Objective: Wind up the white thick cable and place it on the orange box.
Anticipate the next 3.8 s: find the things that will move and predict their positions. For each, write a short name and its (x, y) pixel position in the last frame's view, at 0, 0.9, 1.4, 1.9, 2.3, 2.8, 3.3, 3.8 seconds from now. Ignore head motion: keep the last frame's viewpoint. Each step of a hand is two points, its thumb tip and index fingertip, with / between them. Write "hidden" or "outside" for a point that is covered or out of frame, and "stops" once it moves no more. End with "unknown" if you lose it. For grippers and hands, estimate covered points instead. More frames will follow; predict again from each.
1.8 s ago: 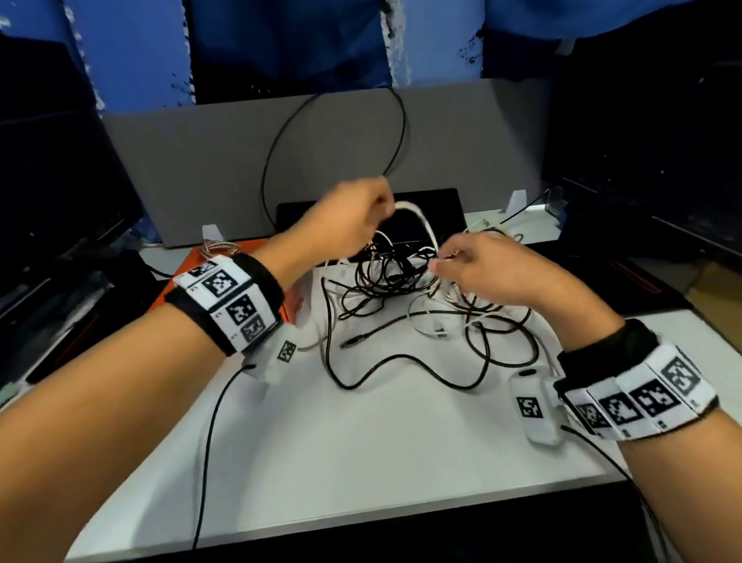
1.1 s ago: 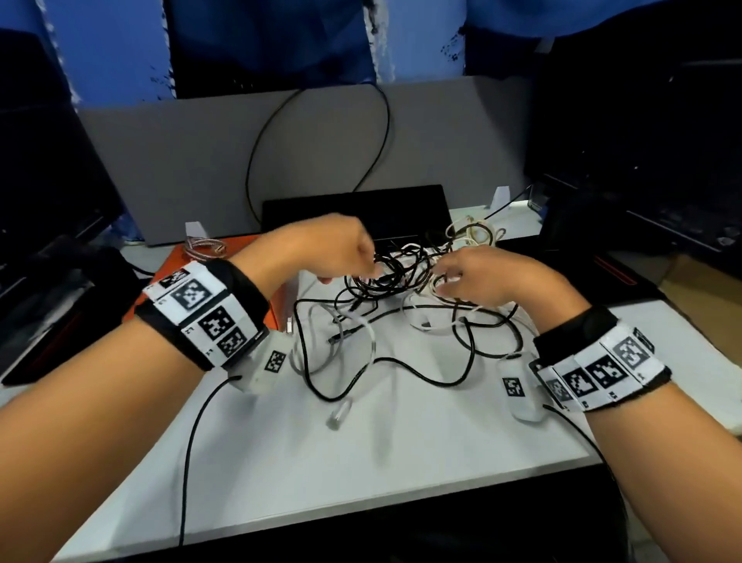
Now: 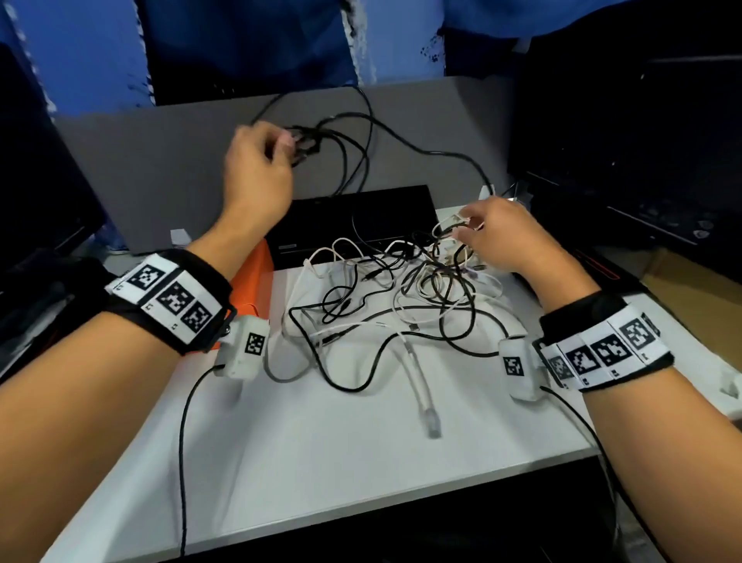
thick white cable: (403, 339) (358, 156) (306, 95) (394, 12) (329, 157) (368, 132) (336, 165) (359, 125)
long black cable: (336, 145) (354, 356) stops
left hand: (287, 141)/(296, 148) (323, 133)/(322, 158) (150, 22)/(175, 47) (255, 65)/(268, 92) (248, 98)/(256, 121) (305, 174)/(293, 195) (261, 201)/(287, 241) (281, 227)/(287, 261)
right hand: (452, 231)/(459, 215) (390, 212)/(391, 175) (403, 161)/(399, 176) (352, 177)/(337, 96) (457, 191)/(464, 131) (429, 82)/(417, 99) (354, 244)/(342, 163) (442, 108)/(427, 163)

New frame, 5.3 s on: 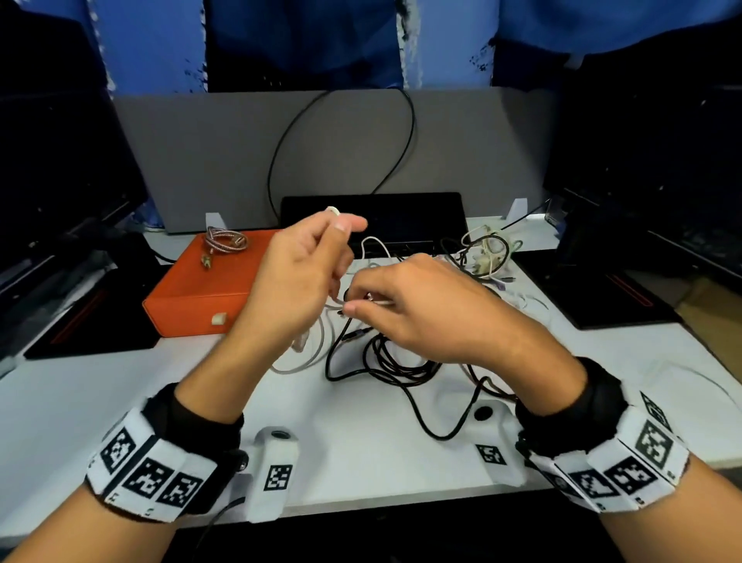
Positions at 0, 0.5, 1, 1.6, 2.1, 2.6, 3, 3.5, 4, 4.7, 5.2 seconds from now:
thick white cable: (334, 211) (351, 267) (365, 201) (347, 250) (366, 259) (331, 242) (343, 245) (357, 275) (313, 227) (355, 247) (396, 260)
left hand: (341, 218)/(365, 226) (357, 238)/(378, 289) (339, 214)/(355, 239) (357, 272)/(377, 269) (358, 265)/(371, 297) (302, 194)/(351, 198) (362, 252)/(364, 273) (364, 267)/(375, 289) (280, 186)/(317, 185) (349, 240)/(377, 283) (354, 227)/(395, 257)
right hand: (342, 305)/(356, 315) (369, 256)/(376, 279) (405, 209)/(375, 194) (356, 290)/(369, 296) (380, 240)/(369, 248) (379, 263)/(364, 259) (366, 293)/(382, 305) (371, 242)/(384, 256) (372, 251)/(348, 210) (364, 233)/(357, 226) (395, 202)/(395, 250)

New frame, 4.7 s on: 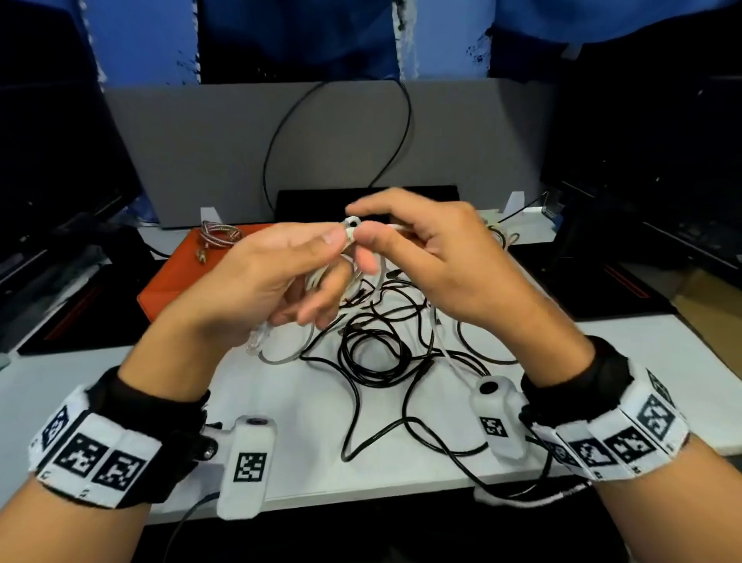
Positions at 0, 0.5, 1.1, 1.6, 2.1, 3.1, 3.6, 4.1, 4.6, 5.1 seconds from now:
thick white cable: (350, 238) (392, 250) (313, 226) (360, 236) (381, 234) (363, 246) (380, 245) (386, 238) (362, 225) (383, 229)
left hand: (344, 230)/(372, 274) (349, 217)/(390, 247) (334, 232)/(353, 264) (340, 220)/(360, 253) (337, 198)/(359, 223) (360, 239)/(392, 282) (339, 209)/(349, 243) (373, 226)/(362, 258) (339, 208)/(345, 241) (324, 233)/(339, 242)
right hand: (359, 224)/(352, 217) (390, 192)/(391, 241) (329, 290)/(345, 316) (373, 212)/(349, 214) (394, 190)/(379, 240) (392, 194)/(393, 218) (398, 179)/(364, 252) (396, 175)/(407, 235) (395, 191)/(374, 233) (397, 193)/(411, 231)

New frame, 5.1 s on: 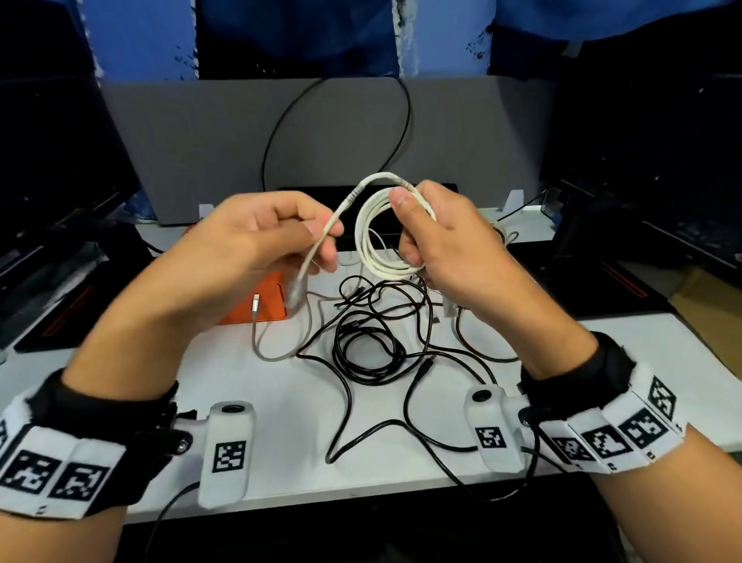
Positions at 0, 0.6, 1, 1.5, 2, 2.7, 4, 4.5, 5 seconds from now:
thick white cable: (383, 226) (373, 239) (380, 222) (357, 243) (378, 241) (372, 239) (362, 219) (354, 227) (351, 225)
left hand: (323, 230)/(338, 239) (339, 221)/(340, 207) (353, 209)/(357, 192) (353, 244)/(349, 189) (362, 223)/(378, 223) (347, 221)/(354, 229) (335, 209)/(335, 217) (332, 212)/(337, 232) (325, 214)/(340, 195)
right hand: (397, 190)/(410, 228) (380, 200)/(393, 239) (388, 188)/(392, 225) (372, 202)/(360, 238) (386, 200)/(372, 230) (420, 205)/(422, 213) (354, 257)/(358, 231) (395, 241)/(380, 259) (373, 236)/(370, 253)

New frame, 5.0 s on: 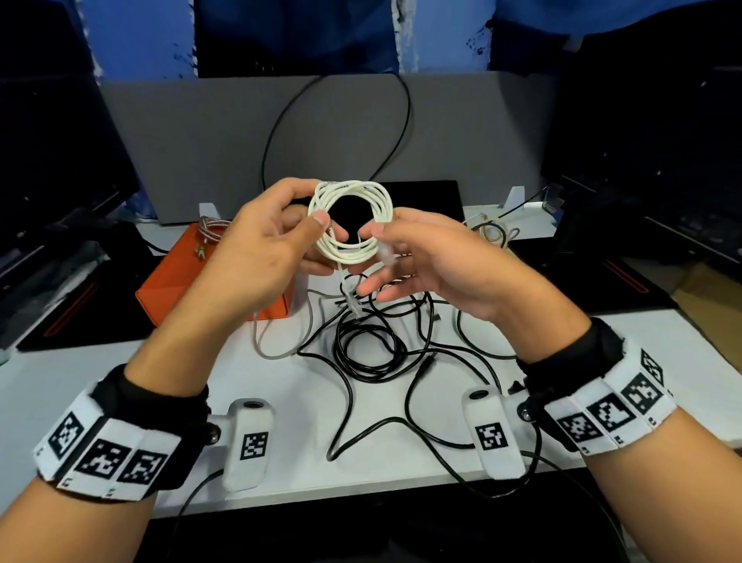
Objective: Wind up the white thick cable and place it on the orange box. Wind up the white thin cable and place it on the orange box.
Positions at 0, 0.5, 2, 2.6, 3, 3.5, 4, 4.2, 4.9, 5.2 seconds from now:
thick white cable: (350, 222) (350, 225) (256, 225) (250, 218) stops
thin white cable: (374, 226) (374, 226) (374, 226) (374, 226) (385, 228) (390, 215) (409, 204) (440, 146) (376, 148) (384, 96)
dark grey cable: hidden hidden hidden hidden hidden hidden hidden hidden (477, 246) (502, 162)
left hand: (324, 212)/(339, 192) (320, 208)/(323, 187) (253, 207)/(237, 200) (357, 284)/(357, 273) (362, 230)/(367, 234) (390, 196)/(390, 200) (380, 184)/(387, 183) (382, 84)/(392, 68) (269, 89)/(276, 85) (169, 112)/(173, 107)
right hand: (372, 233)/(370, 251) (373, 229)/(358, 245) (409, 309)/(414, 313) (449, 258)/(459, 253) (442, 259)/(444, 265) (434, 241)/(433, 252) (422, 273)/(424, 280) (435, 267)/(438, 257) (457, 192)/(462, 213) (518, 63)/(508, 81)

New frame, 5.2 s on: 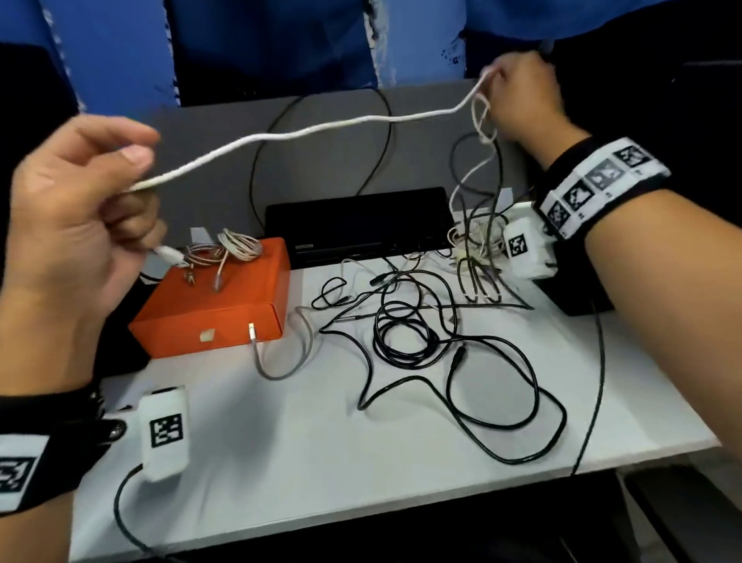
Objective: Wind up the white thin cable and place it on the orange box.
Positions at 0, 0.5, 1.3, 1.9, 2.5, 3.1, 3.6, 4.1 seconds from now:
thin white cable: (354, 121) (387, 193) (372, 186) (368, 224) (306, 188) (371, 224) (348, 158) (284, 175)
dark grey cable: (478, 174) (422, 205) (451, 256) (432, 247) (415, 173) (415, 327) stops
left hand: (144, 152)/(147, 148) (369, 172)/(356, 143) (359, 154)/(361, 161) (343, 197)/(344, 207) (262, 163)/(268, 179) (307, 116)/(344, 122) (169, 115)/(189, 90) (34, 115)/(25, 77)
right hand: (489, 73)/(482, 91) (369, 113)/(378, 132) (392, 169)/(382, 142) (403, 207)/(415, 232) (491, 208)/(485, 221) (346, 209)/(350, 205) (394, 186)/(358, 160) (494, 241)/(485, 252)

